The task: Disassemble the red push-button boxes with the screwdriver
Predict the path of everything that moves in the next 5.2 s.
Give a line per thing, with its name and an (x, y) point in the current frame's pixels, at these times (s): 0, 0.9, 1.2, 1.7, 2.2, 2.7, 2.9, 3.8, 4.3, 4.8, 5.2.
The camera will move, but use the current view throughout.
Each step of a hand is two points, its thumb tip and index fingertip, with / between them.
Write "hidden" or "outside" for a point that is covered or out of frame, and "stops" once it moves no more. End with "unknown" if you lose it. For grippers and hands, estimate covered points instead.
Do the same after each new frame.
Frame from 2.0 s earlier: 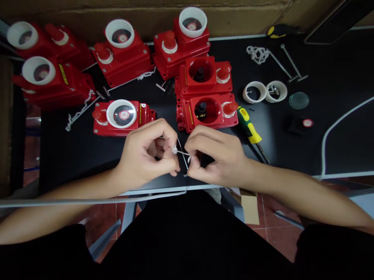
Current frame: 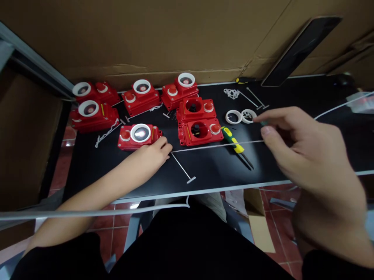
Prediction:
red push-button box with white ring: (139, 136) (139, 136) (139, 136) (139, 136) (139, 136) (139, 136) (139, 136) (143, 137) (150, 137) (163, 143) (164, 143)
green and yellow screwdriver: (237, 146) (237, 146) (237, 146) (237, 146) (237, 146) (237, 146) (237, 146) (231, 139) (286, 142) (233, 152) (228, 155)
small metal T-shaped hammer: (183, 169) (215, 156) (323, 156) outside (277, 66) (255, 87) (255, 95) stops
white string: (216, 145) (189, 150) (168, 150) (170, 152) (181, 153) (182, 153) (181, 152) (178, 159) stops
left hand: (165, 154)/(166, 154) (162, 152)/(160, 160) (161, 153)/(158, 161) (160, 153)/(160, 160) (169, 154)/(169, 159) (170, 155)/(168, 161) (169, 153)/(168, 158) (149, 148)/(154, 121) (160, 152)/(162, 126) (173, 158)/(174, 130) (174, 159)/(174, 130)
right hand: (259, 132)/(249, 126) (216, 167)/(215, 174) (288, 169)/(282, 174) (329, 60)/(314, 75) (271, 81)/(262, 83) (252, 95)/(249, 98) (255, 94)/(252, 97) (230, 139)/(235, 135) (272, 140)/(287, 127) (243, 149)/(245, 148) (237, 153)/(241, 151)

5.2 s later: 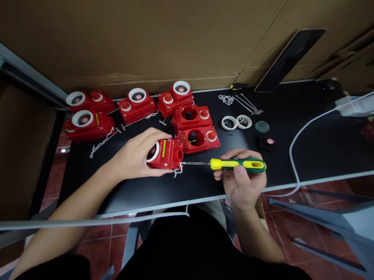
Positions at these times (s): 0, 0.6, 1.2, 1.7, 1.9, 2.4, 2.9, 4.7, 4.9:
green and yellow screwdriver: (226, 164) (225, 166) (224, 173) (223, 172) (223, 167) (219, 169) (217, 167) stops
right hand: (234, 163)/(238, 160) (234, 167)/(238, 163) (235, 181)/(233, 171) (228, 175)/(237, 164) (242, 171)/(232, 166) (237, 171)/(236, 181) (228, 169)/(225, 165) (214, 171)/(223, 168) unknown

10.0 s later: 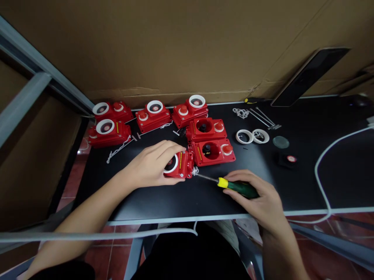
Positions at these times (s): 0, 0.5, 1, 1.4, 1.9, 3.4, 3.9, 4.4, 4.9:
red push-button box with white ring: (175, 164) (176, 165) (175, 167) (169, 162) (162, 157) stops
green and yellow screwdriver: (227, 184) (228, 185) (227, 187) (229, 186) (226, 190) (216, 188) (223, 185) (195, 188) (206, 189)
white string: (195, 171) (195, 171) (195, 171) (193, 176) (196, 175) (198, 179) (195, 176) stops
small screw: hidden hidden hidden (197, 175) (196, 183) (201, 186) (190, 187) (193, 188) (196, 189)
left hand: (184, 177)/(185, 152) (184, 177)/(185, 153) (181, 176)/(184, 154) (175, 173)/(180, 150) (192, 182)/(195, 181) (198, 190)/(199, 186) (186, 172)/(191, 173) (182, 164)/(186, 164) (182, 163)/(186, 163)
right hand: (224, 188)/(227, 183) (224, 188)/(226, 183) (219, 189)/(221, 182) (221, 188)/(223, 183) (217, 193)/(220, 187) (203, 187)/(202, 188) (209, 182)/(208, 182) (192, 189)/(189, 186) (201, 190)/(197, 185)

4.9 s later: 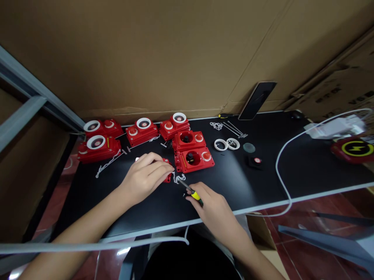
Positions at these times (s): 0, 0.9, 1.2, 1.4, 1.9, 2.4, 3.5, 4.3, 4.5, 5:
green and yellow screwdriver: (194, 194) (200, 193) (238, 132) (229, 136) (249, 127) (192, 181) (268, 103) (245, 109) (226, 147) (200, 149)
white string: (179, 178) (179, 178) (179, 178) (179, 178) (179, 177) (180, 181) (244, 125) (215, 128) stops
left hand: (170, 171)/(173, 170) (170, 171)/(173, 170) (170, 172)/(176, 172) (171, 173)/(175, 172) (169, 174)/(176, 173) (173, 179)/(177, 181) (159, 162)/(162, 157) (153, 181)/(158, 166) (156, 181)/(157, 163) (166, 181)/(159, 168)
right hand: (189, 196)/(185, 191) (195, 193)/(192, 188) (227, 141)/(228, 135) (221, 140)/(220, 135) (237, 126)/(236, 126) (176, 187)/(179, 176) (246, 108)/(246, 105) (239, 117)/(233, 111) (222, 152)/(220, 138) (194, 150)/(197, 141)

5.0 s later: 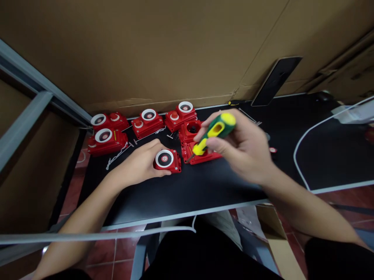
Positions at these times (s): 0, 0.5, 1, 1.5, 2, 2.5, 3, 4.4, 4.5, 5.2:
red push-button box with white ring: (164, 161) (169, 166) (169, 164) (170, 165) (171, 164) (172, 165) (172, 163) (170, 162) (167, 163) (170, 162)
green and yellow screwdriver: (209, 138) (201, 150) (203, 152) (207, 157) (190, 154) (182, 162) (194, 151) (192, 147) (186, 150) (185, 145)
left hand: (173, 172)/(166, 159) (176, 177)/(171, 163) (177, 177)/(173, 162) (179, 176)/(174, 160) (179, 176)/(175, 160) (178, 177)/(178, 159) (178, 175)/(177, 158) (179, 172)/(176, 156) (179, 173)/(173, 161) (179, 172)/(174, 158)
right hand: (203, 139)/(206, 130) (193, 157)/(194, 145) (195, 161)/(195, 148) (195, 169)/(194, 149) (174, 156)/(181, 157) (169, 168)/(174, 163) (182, 163)/(184, 140) (183, 174)/(188, 148) (187, 164)/(182, 157) (195, 139)/(181, 145)

